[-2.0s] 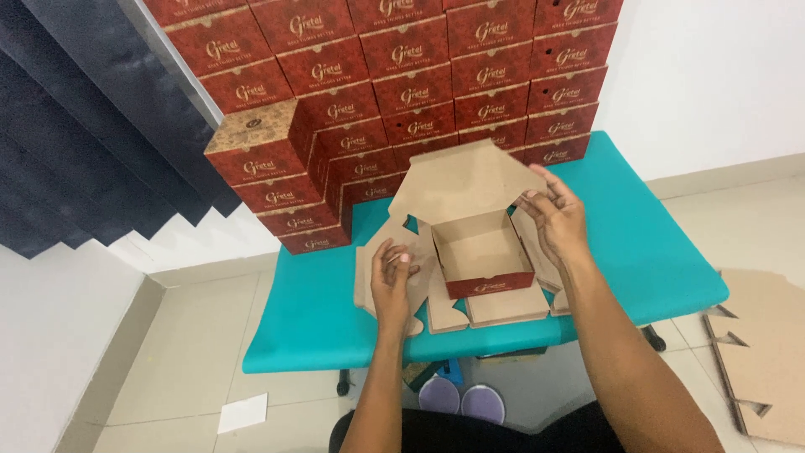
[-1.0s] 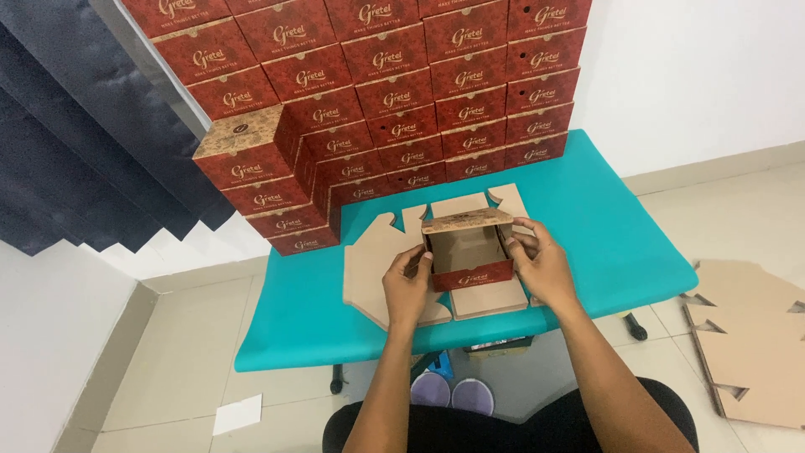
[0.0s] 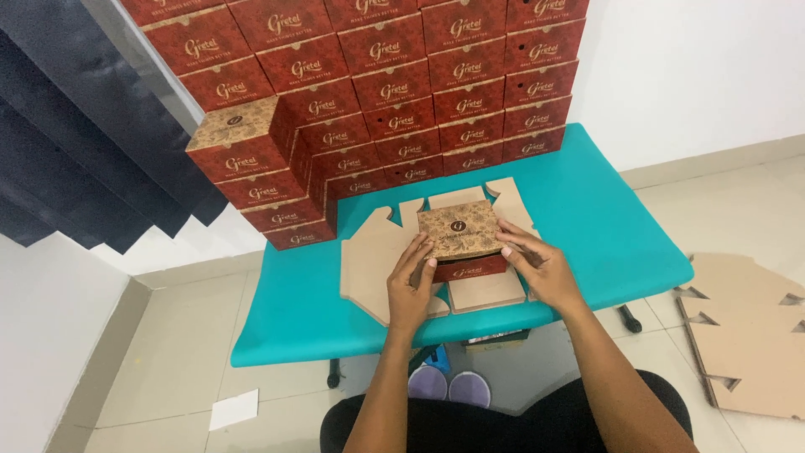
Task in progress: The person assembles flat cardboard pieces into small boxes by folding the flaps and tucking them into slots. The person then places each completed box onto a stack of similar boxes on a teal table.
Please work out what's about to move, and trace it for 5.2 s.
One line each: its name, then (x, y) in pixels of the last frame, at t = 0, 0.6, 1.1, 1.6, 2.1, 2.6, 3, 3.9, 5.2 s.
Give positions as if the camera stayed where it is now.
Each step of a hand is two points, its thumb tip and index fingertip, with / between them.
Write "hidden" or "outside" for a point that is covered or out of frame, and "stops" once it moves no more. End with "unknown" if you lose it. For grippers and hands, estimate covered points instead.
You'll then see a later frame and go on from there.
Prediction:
red cardboard box with patterned lid: (462, 242) (462, 239) (339, 175) (217, 111) stops
red cardboard box with patterned lid: (447, 284) (447, 284) (447, 284) (447, 284) (447, 284) (447, 284) (458, 260) (456, 254) (462, 248)
left hand: (433, 259)/(434, 241) (437, 251)/(423, 234) (305, 211)/(284, 190) (176, 113)/(170, 108) (190, 111)/(184, 107) (291, 161)/(256, 136) (447, 337)/(439, 294) (447, 268)/(448, 253) (446, 263)/(453, 259)
right hand: (502, 250)/(492, 233) (499, 248)/(497, 225) (390, 198)/(396, 159) (242, 97)/(259, 78) (247, 89)/(262, 70) (353, 153)/(362, 133) (482, 332)/(473, 289) (452, 254)/(448, 266) (532, 286)/(517, 275)

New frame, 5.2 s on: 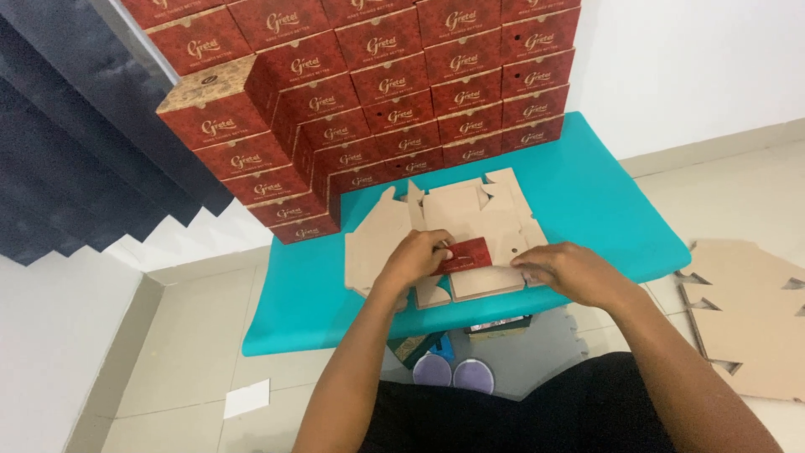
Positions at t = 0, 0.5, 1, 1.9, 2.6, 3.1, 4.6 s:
red cardboard box with patterned lid: (458, 237) (452, 234) (453, 230) (486, 241) (445, 238) stops
left hand: (445, 253)/(453, 249) (450, 255)/(456, 250) (460, 258)/(463, 246) (417, 244)/(449, 223) (418, 275)/(427, 273) (409, 271)/(418, 267) (436, 255)/(438, 244)
right hand: (531, 273)/(515, 263) (481, 241)/(478, 237) (478, 255)/(458, 246) (487, 279)/(478, 240) (483, 298)/(459, 271) (458, 290)/(446, 277) (505, 275)/(476, 269)

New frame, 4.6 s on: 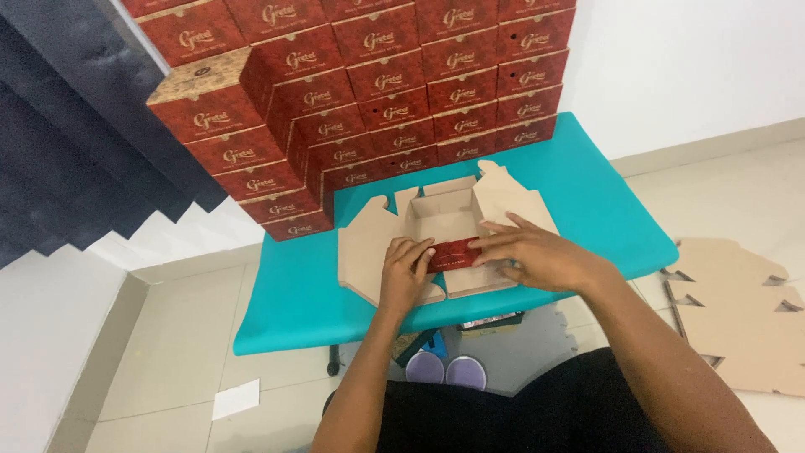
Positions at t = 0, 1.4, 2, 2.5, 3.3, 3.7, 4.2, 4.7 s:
red cardboard box with patterned lid: (450, 229) (432, 227) (434, 206) (442, 230) stops
left hand: (432, 250)/(434, 240) (381, 214)/(362, 210) (365, 190)/(360, 177) (405, 228)/(407, 229) (400, 220)/(394, 213) (397, 216)/(398, 215) (406, 231)/(406, 234) (410, 223)/(411, 210)
right hand: (502, 269)/(473, 264) (483, 205)/(470, 199) (479, 159)/(480, 143) (468, 209)/(474, 191) (473, 214)/(474, 207) (472, 213)/(474, 207) (475, 223)/(475, 213) (474, 214)/(464, 200)

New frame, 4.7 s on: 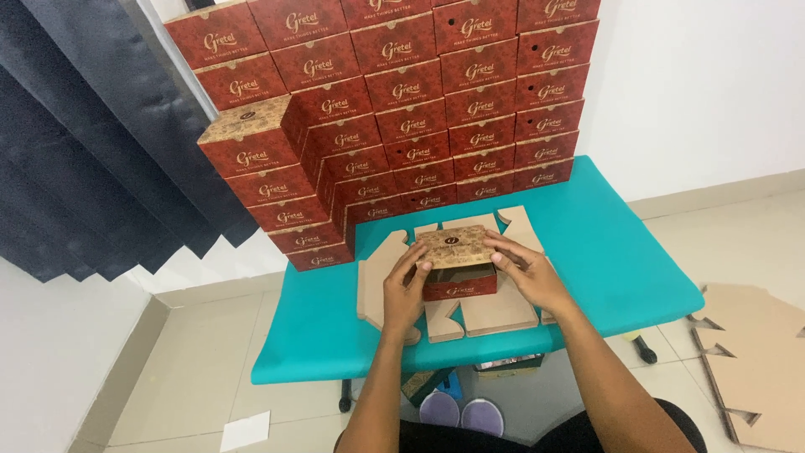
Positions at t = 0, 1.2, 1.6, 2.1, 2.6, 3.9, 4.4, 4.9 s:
red cardboard box with patterned lid: (458, 262) (453, 256) (453, 256) (449, 248) (232, 108) (228, 100) stops
left hand: (429, 258)/(429, 245) (434, 269)/(418, 248) (421, 269)/(416, 250) (426, 259)/(412, 242) (191, 114)/(172, 101) (328, 200)/(315, 182) (439, 250)/(421, 238) (427, 253)/(422, 240)
right hand: (491, 252)/(482, 237) (489, 266)/(486, 246) (488, 261)/(485, 244) (486, 251)/(484, 236) (271, 98)/(289, 83) (440, 195)/(438, 180) (489, 249)/(492, 235) (495, 246)/(500, 224)

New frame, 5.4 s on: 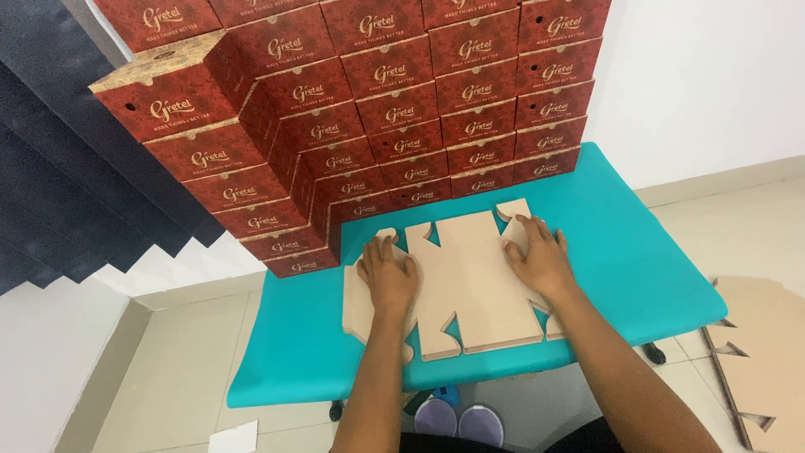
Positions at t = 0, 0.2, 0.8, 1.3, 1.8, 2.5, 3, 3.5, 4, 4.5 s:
foldable cardboard box blank: (458, 282) (458, 282) (457, 282) (457, 282) (460, 270) (451, 256) (448, 255) (449, 244) stops
left hand: (408, 258)/(390, 239) (406, 258)/(382, 239) (405, 257)/(373, 233) (394, 253)/(388, 248) (382, 241)/(372, 245) (451, 351)/(442, 283) (477, 299)/(472, 281) (452, 256)/(458, 262) (454, 246)/(456, 252) (475, 251)/(480, 254)
right hand: (508, 242)/(518, 218) (510, 242)/(518, 218) (520, 236)/(525, 218) (522, 233)/(529, 217) (534, 230)/(555, 203) (547, 232)/(553, 192) (509, 268)/(493, 240) (525, 230)/(527, 233) (519, 230)/(520, 234) (499, 242)/(501, 239)

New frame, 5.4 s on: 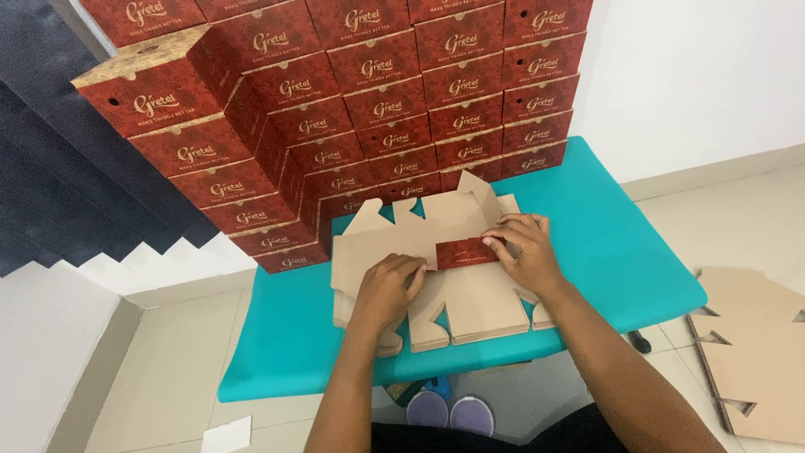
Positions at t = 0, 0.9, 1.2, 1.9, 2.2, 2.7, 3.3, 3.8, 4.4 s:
foldable cardboard box blank: (443, 235) (441, 226) (443, 226) (432, 233) (444, 258) (444, 252) (456, 243) (445, 243) (442, 234)
left hand: (425, 269)/(428, 263) (446, 247)/(457, 237) (462, 246)/(467, 239) (450, 282)/(424, 284) (422, 273)/(400, 283) (439, 246)/(431, 230) (459, 219)/(457, 201) (429, 271)/(426, 267) (398, 265)/(397, 264)
right hand: (486, 237)/(484, 236) (484, 238)/(481, 238) (482, 241)/(478, 240) (551, 199)/(537, 190) (521, 209)/(505, 204) (494, 235)/(491, 207) (500, 244)/(485, 213) (496, 255)/(479, 233) (468, 264)/(480, 265)

